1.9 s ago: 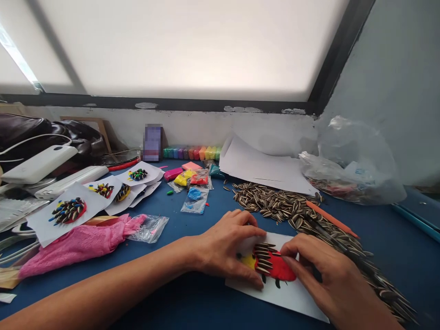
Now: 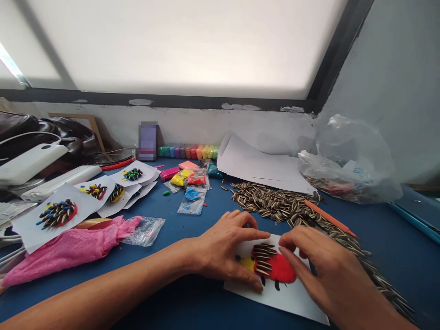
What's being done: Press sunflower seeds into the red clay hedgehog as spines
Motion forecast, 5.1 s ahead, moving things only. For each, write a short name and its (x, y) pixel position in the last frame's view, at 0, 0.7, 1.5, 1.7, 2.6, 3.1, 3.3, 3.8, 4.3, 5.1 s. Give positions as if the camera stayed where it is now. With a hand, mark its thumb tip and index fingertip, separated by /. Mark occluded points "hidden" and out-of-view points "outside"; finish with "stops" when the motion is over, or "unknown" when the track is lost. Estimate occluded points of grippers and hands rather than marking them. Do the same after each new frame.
striped sunflower seed: hidden (288, 221) (280, 255) (278, 258) (274, 258) (272, 258) (273, 257) hidden hidden hidden
left hand: (266, 298)/(274, 241) (267, 300)/(270, 245) (266, 297)/(272, 244) (266, 299)/(271, 244) (266, 297)/(274, 244) (265, 297)/(274, 250) (266, 297)/(275, 245) (268, 299)/(274, 239) (270, 304)/(274, 239) (271, 308)/(275, 242)
right hand: (287, 246)/(281, 254) (294, 221)/(291, 228) (289, 256)/(282, 261) (287, 255)/(282, 264) (282, 256)/(278, 264) (280, 252)/(276, 264) (282, 253)/(278, 261) (313, 222)/(306, 227) (301, 219)/(293, 220) (298, 224)/(297, 233)

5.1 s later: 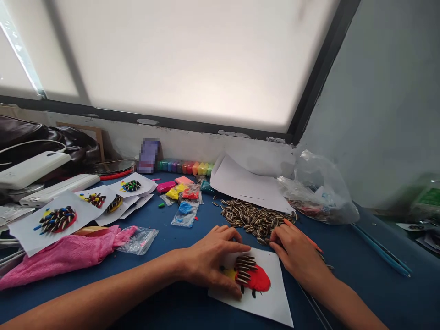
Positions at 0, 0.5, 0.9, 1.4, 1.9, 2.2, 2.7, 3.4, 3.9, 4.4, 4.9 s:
striped sunflower seed: hidden (268, 250) (257, 271) (259, 272) (257, 271) (257, 270) (254, 270) (252, 270) (250, 269) (251, 270) hidden
left hand: (245, 308)/(254, 253) (247, 305)/(254, 252) (247, 304)/(253, 252) (244, 303)/(254, 253) (244, 297)/(253, 251) (245, 298)/(254, 251) (246, 302)/(255, 249) (246, 304)/(254, 252) stops
right hand: (275, 239)/(273, 246) (277, 250)/(272, 256) (266, 269)/(263, 279) (268, 272)/(261, 277) (267, 273)/(259, 277) (267, 271)/(258, 274) (265, 273)/(257, 274) (262, 272)/(253, 272) (262, 269)/(255, 278) (260, 267)/(256, 276) (270, 254)/(266, 260)

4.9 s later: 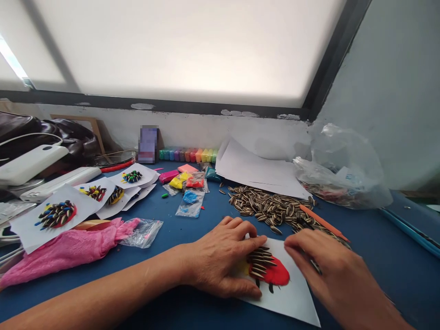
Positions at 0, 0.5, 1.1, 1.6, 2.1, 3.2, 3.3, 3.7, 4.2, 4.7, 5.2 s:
striped sunflower seed: hidden hidden hidden (273, 221) (278, 268) (269, 270) (268, 269) (265, 270) hidden hidden hidden
right hand: (290, 248)/(286, 254) (279, 229)/(279, 235) (273, 226)/(270, 230) (277, 224)/(275, 231) (287, 266)/(276, 271) (280, 266)/(271, 275) (279, 266)/(271, 277) (276, 264)/(271, 281) (290, 257)/(289, 266) (300, 234)/(295, 239) (283, 218)/(273, 218)

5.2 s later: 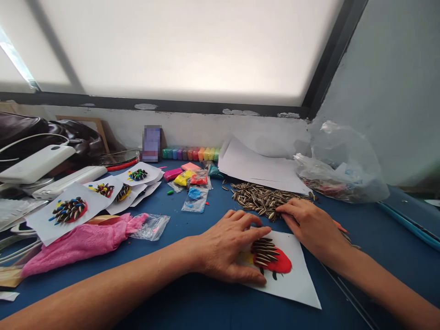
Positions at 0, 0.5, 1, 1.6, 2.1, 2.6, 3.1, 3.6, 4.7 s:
striped sunflower seed: (278, 212) (320, 192) (285, 256) (277, 265) (274, 264) (274, 264) (272, 265) hidden hidden
right hand: (284, 213)/(275, 213) (321, 204)/(313, 201) (289, 254)/(278, 251) (287, 264)/(281, 273) (283, 259)/(280, 269) (285, 263)/(279, 270) (282, 262)/(279, 272) (294, 250)/(292, 257) (281, 216)/(273, 221)

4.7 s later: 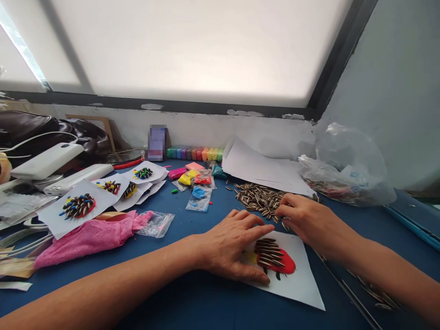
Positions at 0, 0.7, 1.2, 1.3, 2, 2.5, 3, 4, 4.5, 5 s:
striped sunflower seed: hidden (279, 219) (284, 272) (281, 273) (272, 266) (270, 267) hidden hidden hidden hidden
right hand: (284, 217)/(275, 221) (286, 218)/(287, 227) (293, 270)/(284, 279) (291, 270)/(283, 281) (286, 268)/(274, 270) (286, 267)/(276, 274) (296, 256)/(295, 266) (306, 243)/(301, 247) (292, 215)/(284, 213) (305, 208)/(306, 220)

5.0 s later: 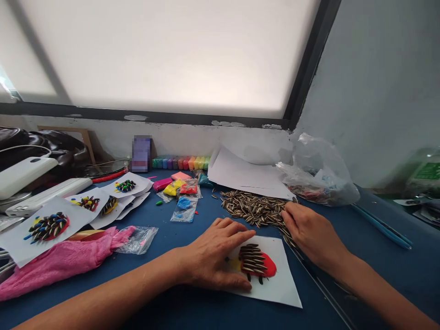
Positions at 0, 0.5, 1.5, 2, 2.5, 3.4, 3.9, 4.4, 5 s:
striped sunflower seed: hidden hidden (274, 225) (272, 244) (265, 250) (262, 250) stops
right hand: (284, 211)/(285, 222) (282, 219)/(275, 224) (278, 226)/(274, 233) (273, 245)/(266, 250) (270, 250)/(268, 259) (268, 249)/(265, 257) stops

